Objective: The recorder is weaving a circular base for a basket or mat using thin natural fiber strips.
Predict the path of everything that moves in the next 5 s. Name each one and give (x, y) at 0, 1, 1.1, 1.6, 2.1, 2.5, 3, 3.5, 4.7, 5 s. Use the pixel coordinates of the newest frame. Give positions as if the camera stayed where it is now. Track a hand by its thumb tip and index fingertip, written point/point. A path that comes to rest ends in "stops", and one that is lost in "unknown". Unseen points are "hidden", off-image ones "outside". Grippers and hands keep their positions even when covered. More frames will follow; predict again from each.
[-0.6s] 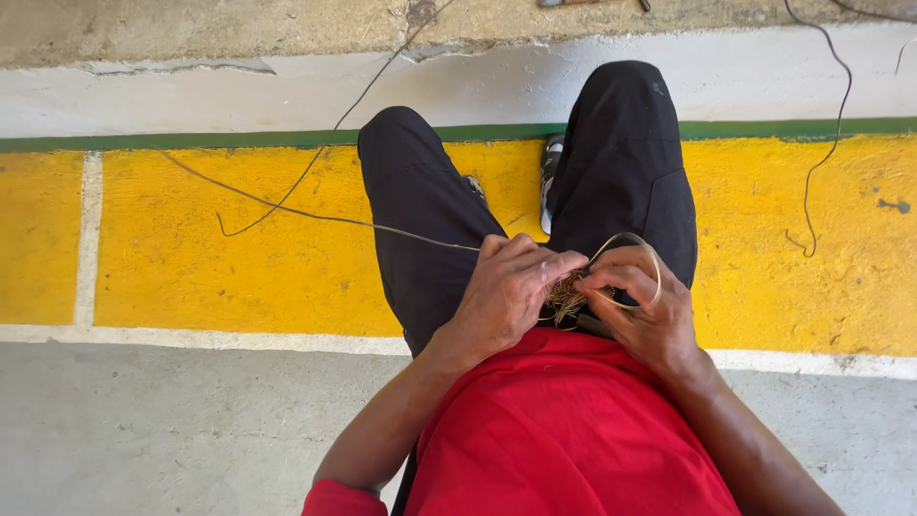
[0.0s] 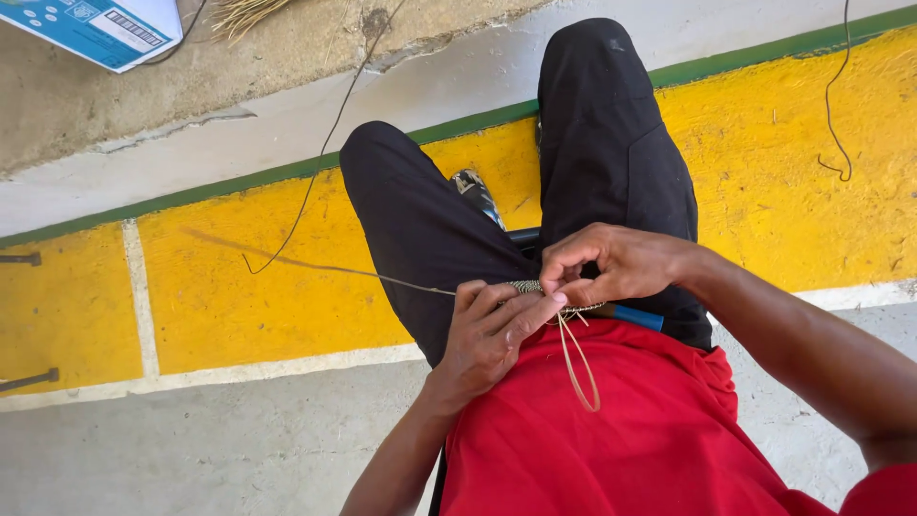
round woven fiber base: (545, 295) (535, 305) (533, 301) (523, 301) (545, 299) (557, 272) (563, 273) (548, 266) stops
thin pale fiber strip: (585, 394) (578, 263) (571, 248) (556, 240) (550, 241) (561, 209) (598, 160) (574, 146) (607, 199) (611, 199)
left hand: (529, 317)/(557, 298) (510, 310)/(495, 298) (512, 312)/(495, 300) (531, 315)/(488, 318) (534, 305)/(525, 288) (531, 255)/(537, 246) (538, 258)/(542, 249) (519, 246)/(543, 225) (528, 247)/(546, 225) (522, 254)/(547, 228)
right hand: (564, 304)/(559, 300) (589, 316)/(573, 305) (590, 312)/(563, 297) (586, 309)/(562, 298) (576, 298)/(557, 270) (554, 232)/(555, 242) (601, 123)/(614, 181) (579, 261)/(586, 243) (559, 246)/(560, 240) (563, 257)/(563, 245)

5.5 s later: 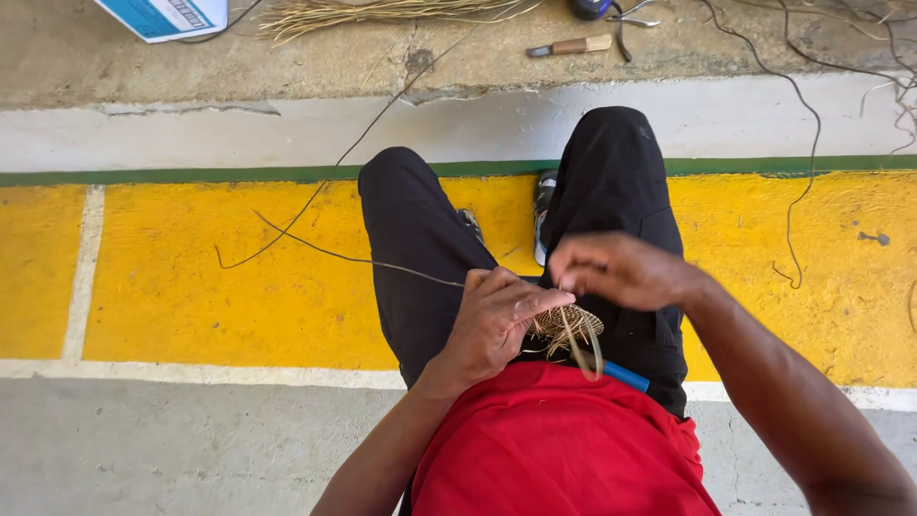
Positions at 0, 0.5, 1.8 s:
round woven fiber base: (565, 321) (562, 321) (553, 307)
thin pale fiber strip: (590, 351) (572, 269) (613, 235)
left hand: (539, 311)/(570, 295) (547, 295)/(554, 290) (549, 280)/(563, 269)
right hand: (569, 281)/(563, 276) (563, 265)/(568, 277) (586, 295)/(590, 286)

